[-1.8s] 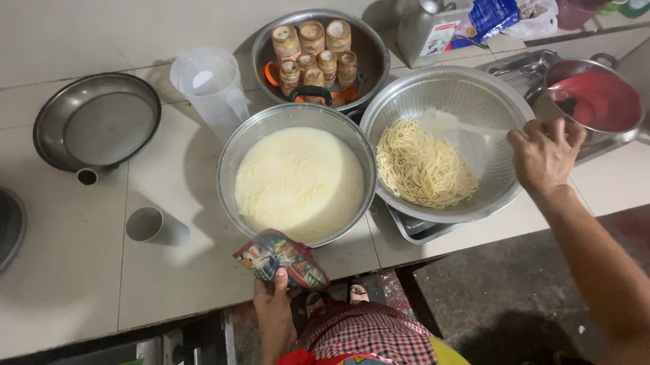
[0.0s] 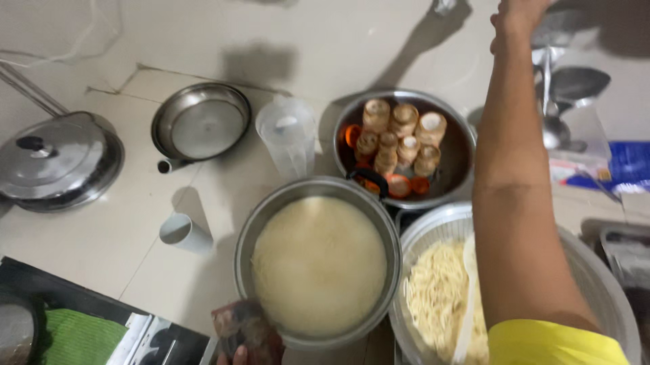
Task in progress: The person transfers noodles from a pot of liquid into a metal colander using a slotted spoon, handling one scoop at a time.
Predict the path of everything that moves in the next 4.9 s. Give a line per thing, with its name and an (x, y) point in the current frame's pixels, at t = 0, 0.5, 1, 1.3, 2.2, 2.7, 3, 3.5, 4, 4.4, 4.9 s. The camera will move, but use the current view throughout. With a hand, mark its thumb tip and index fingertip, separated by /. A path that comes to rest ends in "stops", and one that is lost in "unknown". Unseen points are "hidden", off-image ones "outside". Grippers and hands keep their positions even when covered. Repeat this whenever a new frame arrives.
white plastic pasta spoon: (471, 289) (471, 289) (471, 289) (471, 289) (456, 278) (390, 229) (298, 204) (279, 213) (279, 236) (289, 230) (305, 215)
patterned pot holder with red trim: (246, 330) (250, 320) (255, 310) (258, 304) (246, 313) (238, 310) stops
scoop of noodles: hidden hidden hidden hidden hidden hidden hidden hidden (278, 230) (284, 214) (307, 187)
right hand: outside outside (490, 18)/(521, 7) (523, 203)/(533, 206) (456, 303)/(473, 314) (462, 268)/(462, 251) (337, 207)/(339, 198) (308, 215)/(310, 213) (311, 239)/(321, 229) (331, 234)/(337, 225) (366, 222)/(376, 210)

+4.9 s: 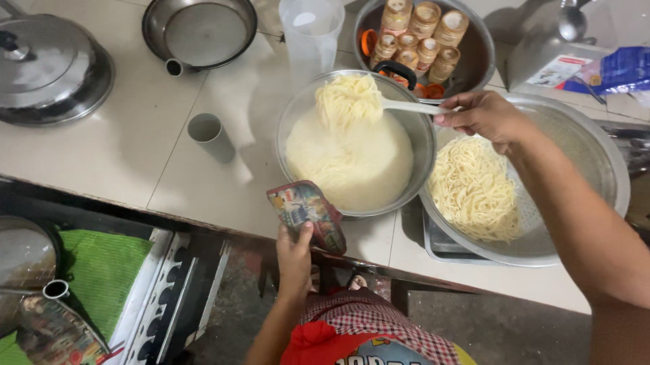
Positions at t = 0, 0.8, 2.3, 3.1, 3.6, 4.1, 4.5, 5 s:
white plastic pasta spoon: (398, 105) (412, 135) (609, 191) (392, 155) (350, 175) (358, 158) (388, 117) (421, 127)
patterned pot holder with red trim: (307, 214) (308, 214) (303, 220) (301, 216) (303, 219) (300, 218) (284, 216) (304, 225)
scoop of noodles: (349, 100) (364, 127) (524, 205) hidden hidden hidden hidden hidden
scoop of noodles: hidden hidden hidden hidden hidden (315, 168) (340, 109) (378, 120)
left hand: (308, 224)/(304, 215) (310, 224)/(305, 214) (305, 230)/(297, 221) (303, 226)/(297, 218) (304, 226)/(299, 216) (303, 226)/(296, 214) (286, 228)/(283, 216) (291, 222)/(295, 215)
right hand: (438, 121)/(441, 112) (443, 153)/(444, 147) outside (413, 158)/(408, 149) (369, 179)/(369, 172) (390, 164)/(392, 155) (426, 134)/(426, 123) (458, 144)/(459, 138)

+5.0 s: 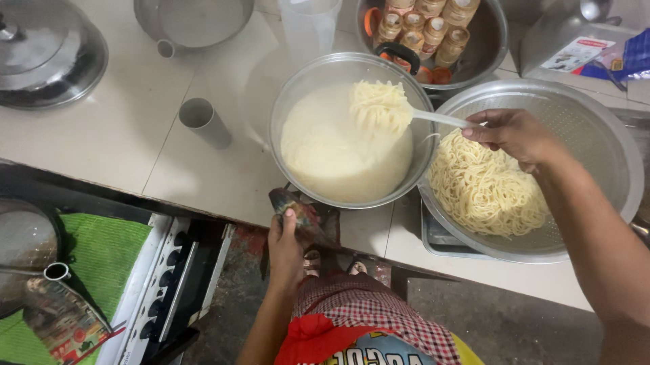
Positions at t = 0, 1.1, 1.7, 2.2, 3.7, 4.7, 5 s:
white plastic pasta spoon: (427, 116) (417, 128) (425, 121) (578, 103) (475, 183) (519, 146) (387, 112)
patterned pot holder with red trim: (302, 215) (310, 221) (310, 221) (306, 225) (298, 233) (302, 228) (310, 222)
scoop of noodles: (381, 106) (373, 119) (381, 112) (511, 62) hidden hidden hidden
right hand: (465, 134)/(467, 127) (455, 147)/(454, 140) (466, 143)/(468, 132) (618, 152)/(602, 149) (526, 212)/(521, 208) (567, 192)/(558, 188) (435, 118)/(428, 110)

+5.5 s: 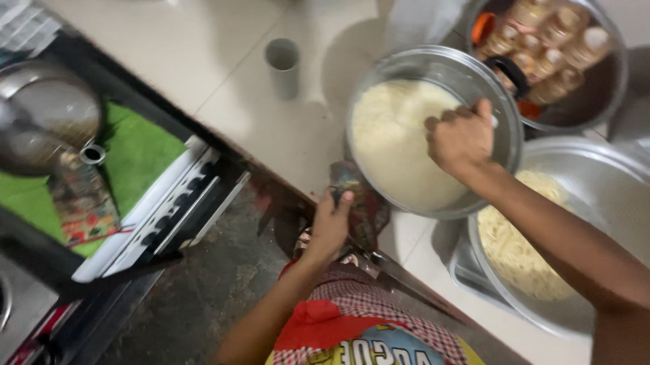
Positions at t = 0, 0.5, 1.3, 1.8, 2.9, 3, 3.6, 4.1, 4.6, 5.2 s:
white plastic pasta spoon: (421, 127) (424, 153) (458, 133) (512, 127) (501, 165) (496, 166) (483, 163) (491, 166) (501, 173) outside
patterned pot holder with red trim: (359, 199) (370, 202) (369, 201) (362, 203) (316, 154) (325, 146) (387, 142) (318, 142) (346, 206) (346, 200)
scoop of noodles: hidden (392, 150) (402, 115) (449, 99) (458, 132) (453, 134) (443, 132) (448, 137) (457, 133) outside
left hand: (348, 193)/(350, 189) (362, 194)/(360, 188) (361, 192)/(357, 188) (356, 194)/(358, 188) (320, 170)/(297, 141) (326, 162)/(297, 132) (311, 229)/(356, 194) (323, 163)/(317, 143) (323, 194)/(332, 194) (333, 185)/(345, 182)
right hand: (434, 135)/(437, 134) (453, 166)/(460, 150) (488, 155)/(490, 147) (540, 163)/(545, 151) (520, 204)/(535, 194) (516, 204)/(530, 194) (507, 201)/(519, 191) (513, 207)/(523, 196) (527, 210)/(533, 200) outside

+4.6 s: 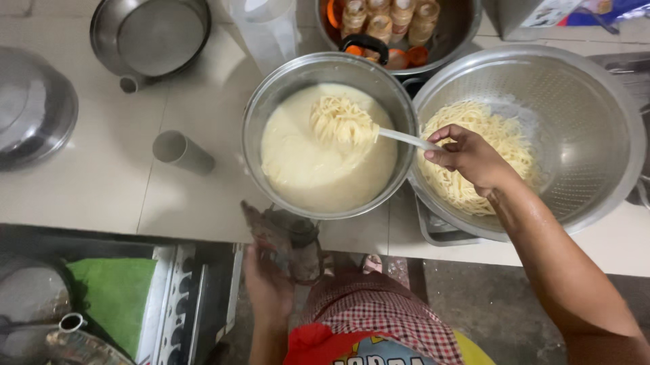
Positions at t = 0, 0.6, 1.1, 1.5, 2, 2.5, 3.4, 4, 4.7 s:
white plastic pasta spoon: (392, 135) (617, 79) (596, 109) (580, 133) (558, 139) (553, 108) (341, 152) (315, 154) (301, 141)
patterned pot holder with red trim: (282, 243) (281, 237) (281, 234) (279, 232) (281, 237) (281, 234) (285, 222) stops
scoop of noodles: (343, 122) (539, 37) (544, 105) (524, 142) hidden hidden hidden hidden hidden
left hand: (254, 246)/(266, 239) (260, 232)/(274, 221) (263, 231)/(270, 212) (264, 229)/(264, 218) (267, 233)/(265, 225) (265, 230)/(265, 222) (273, 222)/(273, 217) stops
right hand: (429, 154)/(431, 141) outside (638, 134)/(636, 138) (649, 144)/outside (593, 173)/(577, 185) (592, 161)/(565, 169) (368, 149)/(364, 145) (342, 155)/(345, 142) (326, 137)/(326, 121)

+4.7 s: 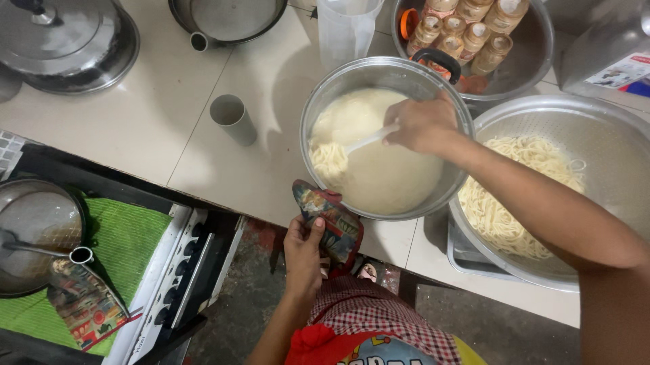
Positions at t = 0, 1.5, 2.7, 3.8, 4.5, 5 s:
white plastic pasta spoon: (364, 142) (448, 131) (518, 123) outside (387, 107) (348, 141)
scoop of noodles: (328, 160) (393, 113) (441, 83) (565, 195) hidden hidden
left hand: (321, 217)/(318, 211) (330, 230)/(322, 215) (327, 232)/(321, 217) (318, 229)/(312, 215) (321, 223)/(310, 207) (320, 223)/(306, 202)
right hand: (391, 145)/(394, 130) (490, 159)/(490, 150) (571, 172)/(565, 163) outside (405, 113)/(405, 106) (365, 141)/(368, 138)

